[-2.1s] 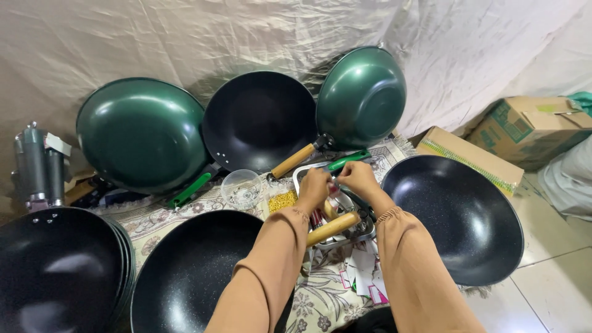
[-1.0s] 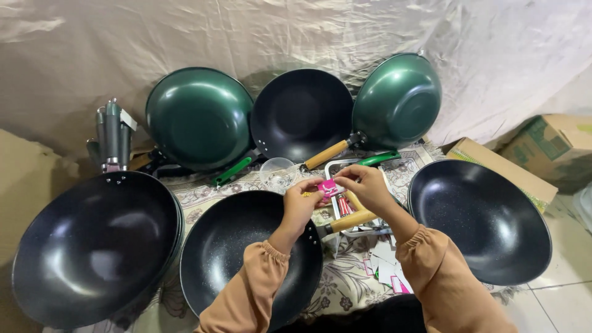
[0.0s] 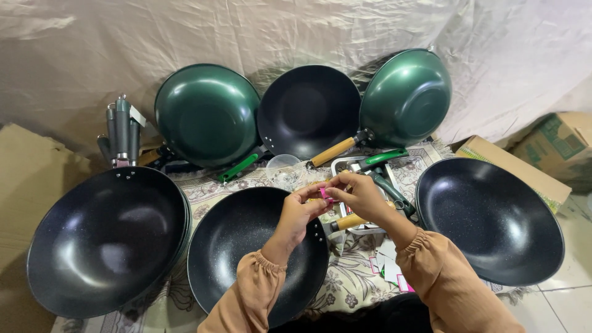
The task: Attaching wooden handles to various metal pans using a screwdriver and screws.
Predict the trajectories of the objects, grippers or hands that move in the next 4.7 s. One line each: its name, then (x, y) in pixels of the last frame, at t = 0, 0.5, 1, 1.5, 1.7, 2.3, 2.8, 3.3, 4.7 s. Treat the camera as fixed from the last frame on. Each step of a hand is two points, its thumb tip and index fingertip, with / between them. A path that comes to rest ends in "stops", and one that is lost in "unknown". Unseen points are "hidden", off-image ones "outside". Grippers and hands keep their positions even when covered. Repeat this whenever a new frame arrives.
small pink tag: (326, 193) (324, 192) (326, 194) (325, 192) (328, 193) (314, 188) (331, 194) (343, 205) hidden
left hand: (330, 202)/(327, 184) (330, 200)/(326, 184) (326, 197)/(321, 185) (326, 196)/(315, 183) (327, 194)/(315, 182) (316, 195)/(311, 188) (328, 198)/(326, 186) (337, 194)/(335, 179) (349, 222)/(330, 220)
right hand: (327, 190)/(327, 188) (326, 194)/(327, 191) (326, 194)/(327, 191) (325, 193)/(326, 190) (327, 189)/(328, 188) (332, 193)/(333, 190) (337, 197)/(338, 191) (342, 198)/(341, 190) (383, 188)/(385, 186)

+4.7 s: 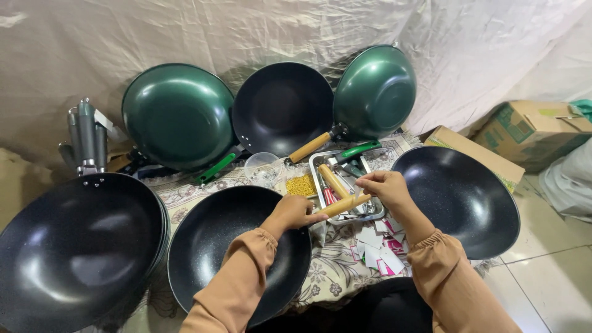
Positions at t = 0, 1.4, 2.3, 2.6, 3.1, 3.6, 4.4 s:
black wok with wooden handle: (240, 256) (224, 296) stops
left hand: (327, 218)/(308, 217) (311, 201)/(304, 196) (327, 191)/(328, 184) (328, 188)/(326, 185) (329, 186)/(328, 185) (328, 185)/(328, 187) (331, 180)/(331, 180)
right hand: (356, 182)/(358, 180) (326, 192)/(325, 192) (329, 188)/(325, 186) (328, 188)/(325, 186) (330, 188)/(327, 187) (328, 189)/(326, 188) (335, 186)/(334, 182)

